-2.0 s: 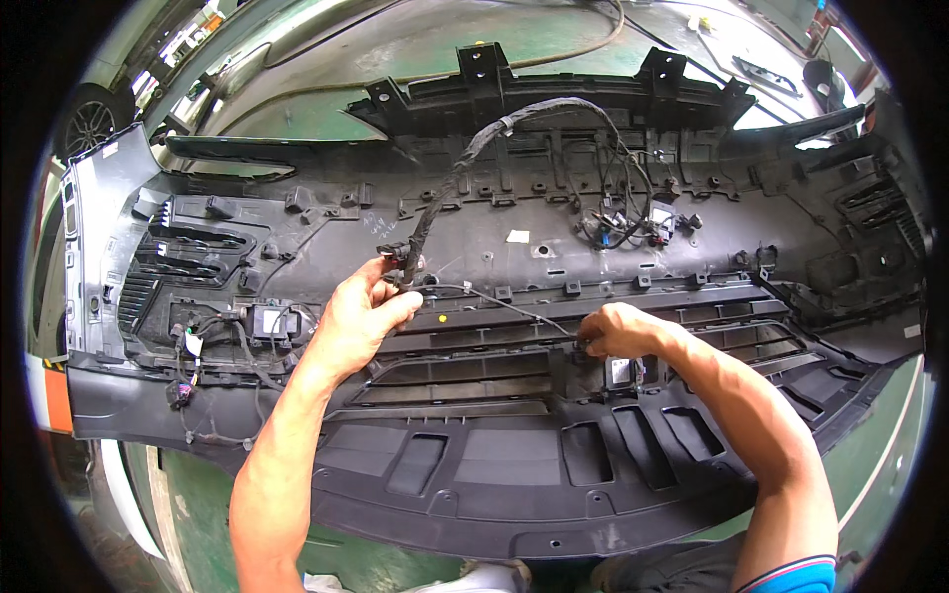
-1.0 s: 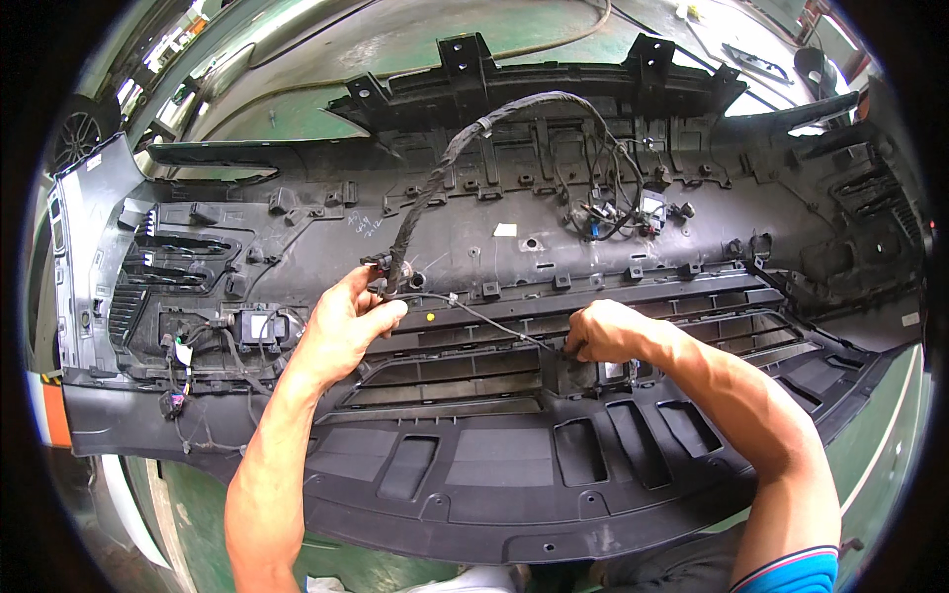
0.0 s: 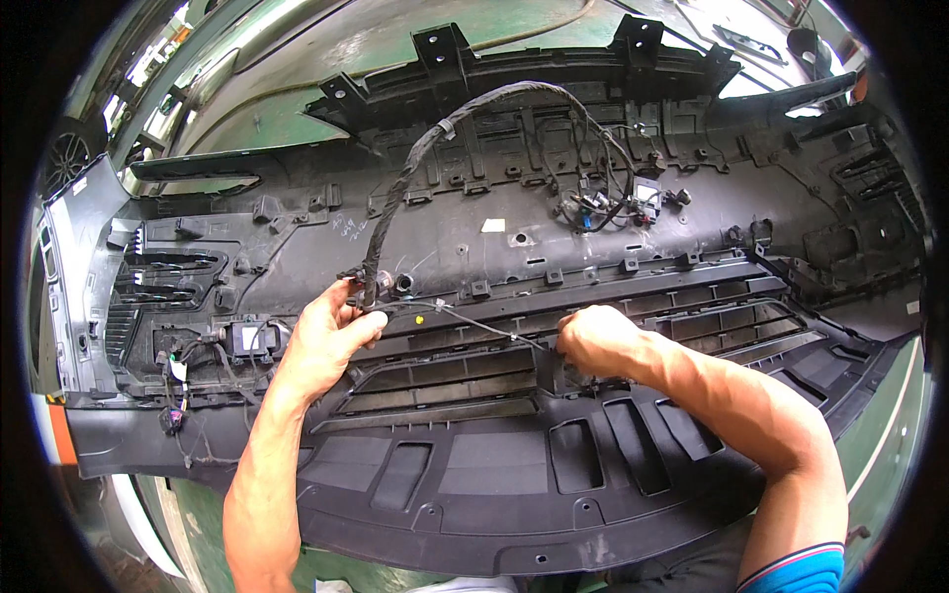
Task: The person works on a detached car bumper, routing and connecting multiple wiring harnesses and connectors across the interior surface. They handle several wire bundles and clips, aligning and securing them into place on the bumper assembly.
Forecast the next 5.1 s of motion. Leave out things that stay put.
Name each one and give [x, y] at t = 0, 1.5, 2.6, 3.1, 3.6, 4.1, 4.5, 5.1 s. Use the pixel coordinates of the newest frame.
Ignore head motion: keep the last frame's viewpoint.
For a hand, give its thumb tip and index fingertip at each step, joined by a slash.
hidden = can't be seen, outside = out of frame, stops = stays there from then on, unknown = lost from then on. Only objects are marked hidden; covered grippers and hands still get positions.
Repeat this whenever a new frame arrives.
black wiring harness with connectors: [418, 151] [444, 198] [437, 196] [507, 371] [518, 439] [524, 445] [522, 444] [515, 444]
left hand: [383, 321]/[380, 288] [396, 353]/[394, 311] [379, 348]/[378, 299] [412, 394]/[411, 355] [417, 418]/[422, 404] [421, 419]/[425, 404] stops
right hand: [575, 356]/[577, 354] [520, 329]/[520, 314] [514, 345]/[507, 325] [512, 379]/[482, 322] [550, 423]/[531, 392] [552, 346]/[549, 330] [554, 351]/[551, 334] [543, 443]/[499, 395]

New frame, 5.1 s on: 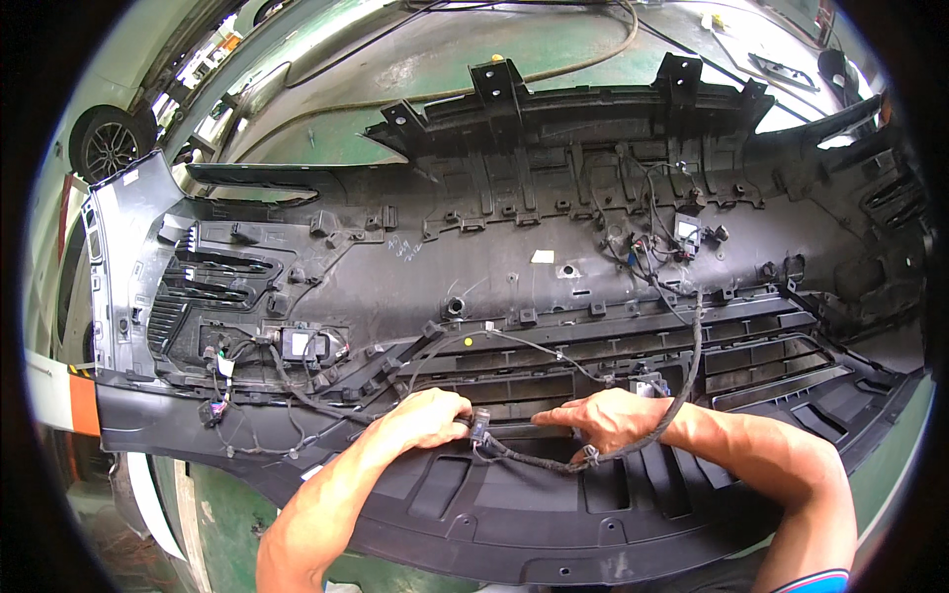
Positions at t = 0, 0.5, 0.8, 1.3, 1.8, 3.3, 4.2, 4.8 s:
black wiring harness with connectors: [549, 464] [543, 474] [545, 419] [554, 371] [563, 368] [493, 147] [507, 167] [513, 174]
left hand: [465, 433]/[465, 416] [448, 433]/[449, 420] [433, 410]/[440, 395] [444, 342]/[441, 316] [454, 326]/[454, 323] [399, 293]/[388, 281] [424, 287]/[413, 276] [424, 297]/[411, 286]
right hand: [576, 465]/[538, 417] [557, 491]/[521, 437] [525, 447]/[502, 416] [541, 393]/[519, 382] [553, 388]/[532, 376] [583, 335]/[587, 319] [581, 343]/[579, 331] [581, 341]/[577, 330]

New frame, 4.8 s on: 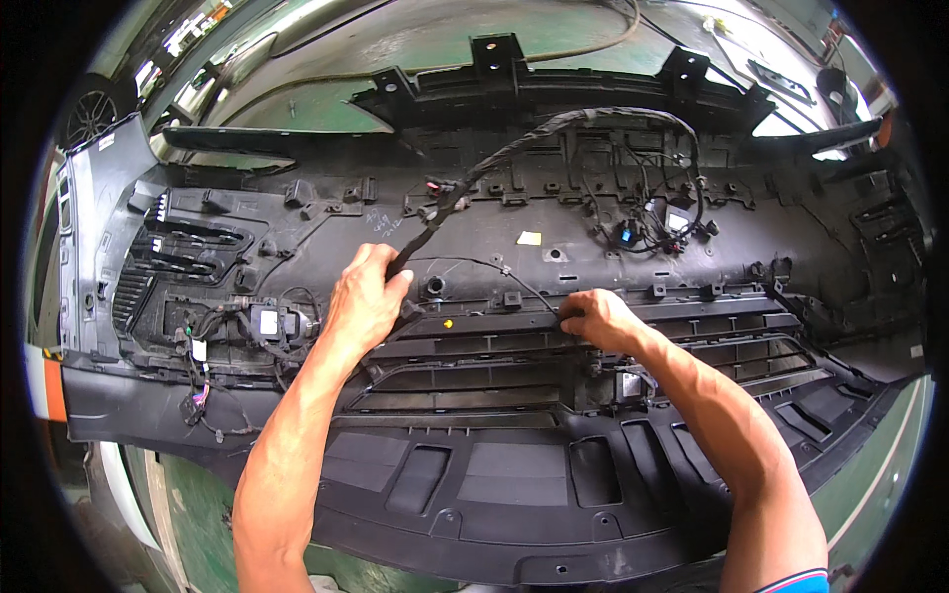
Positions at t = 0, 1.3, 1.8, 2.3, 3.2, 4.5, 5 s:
black wiring harness with connectors: [507, 150] [528, 389] [532, 402] [540, 407] [536, 403] [537, 415] [571, 299]
lit cigarette: hidden hidden [816, 440] [864, 446] [893, 448] [854, 394] [849, 387]
left hand: [406, 274]/[391, 261] [419, 335]/[408, 316] [421, 348]/[415, 322] [412, 348]/[410, 325] [365, 369]/[359, 346] [548, 433]/[557, 411] [584, 339]/[579, 334]
right hand: [566, 327]/[561, 316] outside [835, 509]/[821, 472] unknown

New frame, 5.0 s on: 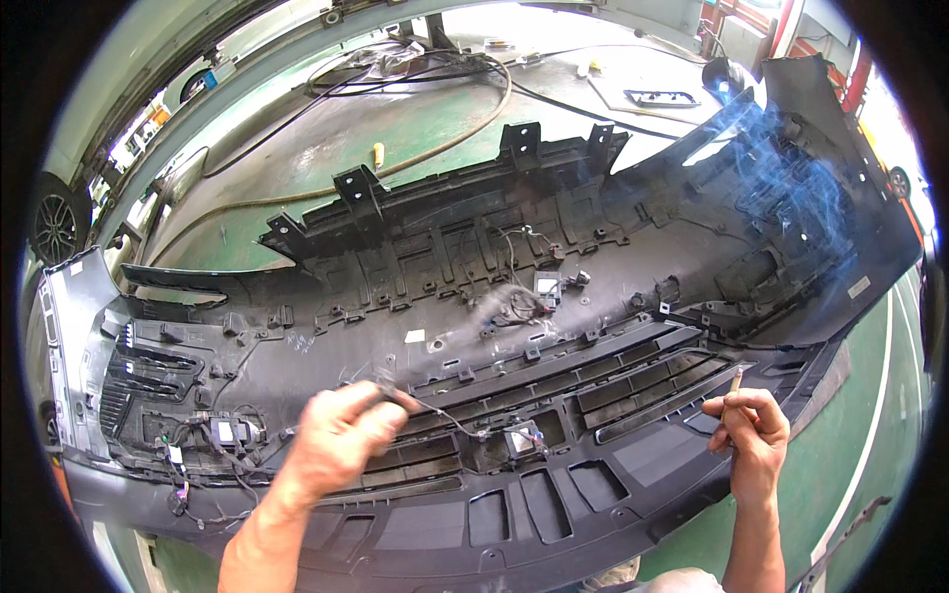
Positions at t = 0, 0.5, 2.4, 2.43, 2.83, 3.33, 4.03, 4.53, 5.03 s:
black wiring harness with connectors: [389, 388] [175, 243] [256, 354] [258, 355] [324, 357] [340, 369] [264, 362] [141, 302] [159, 319]
lit cigarette: [735, 381] [720, 384] outside outside outside outside hidden hidden hidden
left hand: [397, 415]/[408, 411] [129, 341]/[159, 330] [276, 395]/[286, 375] [283, 396]/[293, 375] [365, 420]/[371, 399] [386, 438]/[392, 418] [295, 407]/[305, 386] [127, 351]/[147, 334] [145, 358]/[164, 345]
right hand: [733, 408]/[729, 399] [717, 416]/[710, 403] outside outside outside outside unknown

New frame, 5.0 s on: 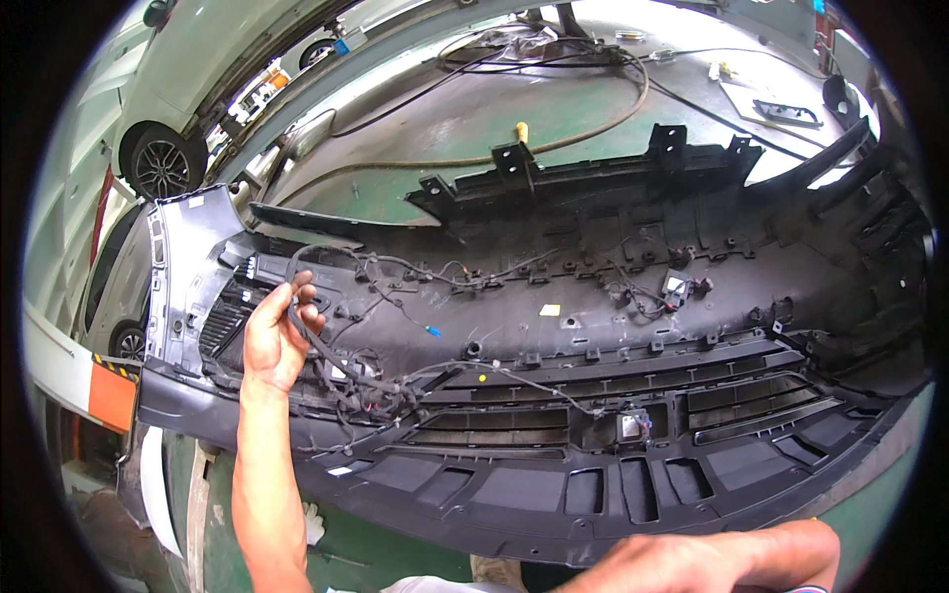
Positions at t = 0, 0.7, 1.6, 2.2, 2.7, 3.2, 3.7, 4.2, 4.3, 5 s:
black wiring harness with connectors: [304, 252] [420, 281] [573, 447] [570, 447] [572, 456] [559, 467] [551, 466] [505, 466] stops
left hand: [281, 285]/[304, 276] [427, 365]/[436, 331] [572, 471]/[587, 447] [575, 475]/[586, 442] [559, 443]/[533, 442] [364, 424]/[360, 422] [286, 410]/[300, 419] [358, 454]/[373, 424] [392, 462]/[409, 426] [469, 481]/[479, 453]
right hand: outside [574, 427]/[568, 415] [629, 385]/[630, 373] [628, 392]/[632, 381] [637, 390]/[640, 388] [637, 394]/[639, 391] [638, 393]/[641, 391] [583, 389]/[581, 364] [524, 429]/[515, 403] [487, 460]/[494, 453]

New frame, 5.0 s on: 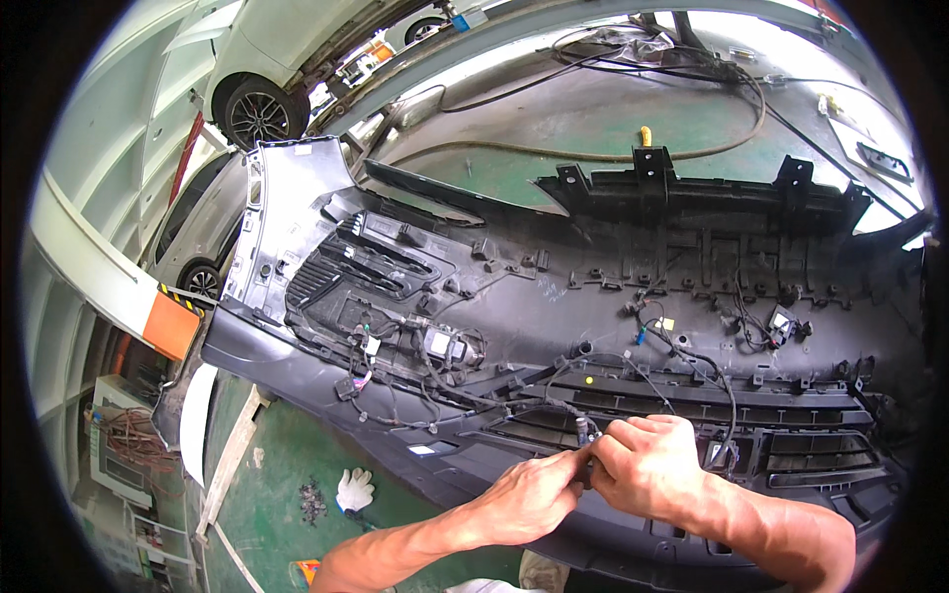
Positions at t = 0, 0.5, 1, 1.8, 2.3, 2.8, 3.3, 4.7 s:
black wiring harness with connectors: [564, 408] [564, 408] [564, 408] [634, 474] stops
left hand: [575, 487]/[591, 459] [591, 501]/[605, 461] [460, 406]/[447, 420] [373, 347]/[357, 328] [364, 357]/[348, 327] [366, 355]/[351, 331] [336, 372]/[326, 356] [360, 396]/[346, 375]
right hand: [600, 469]/[613, 462] [622, 458]/[637, 455] [746, 382]/[749, 375] [785, 392]/[787, 389] [780, 392]/[777, 389] [780, 396]/[779, 394] [784, 396]/[786, 392] [782, 405]/[781, 398]

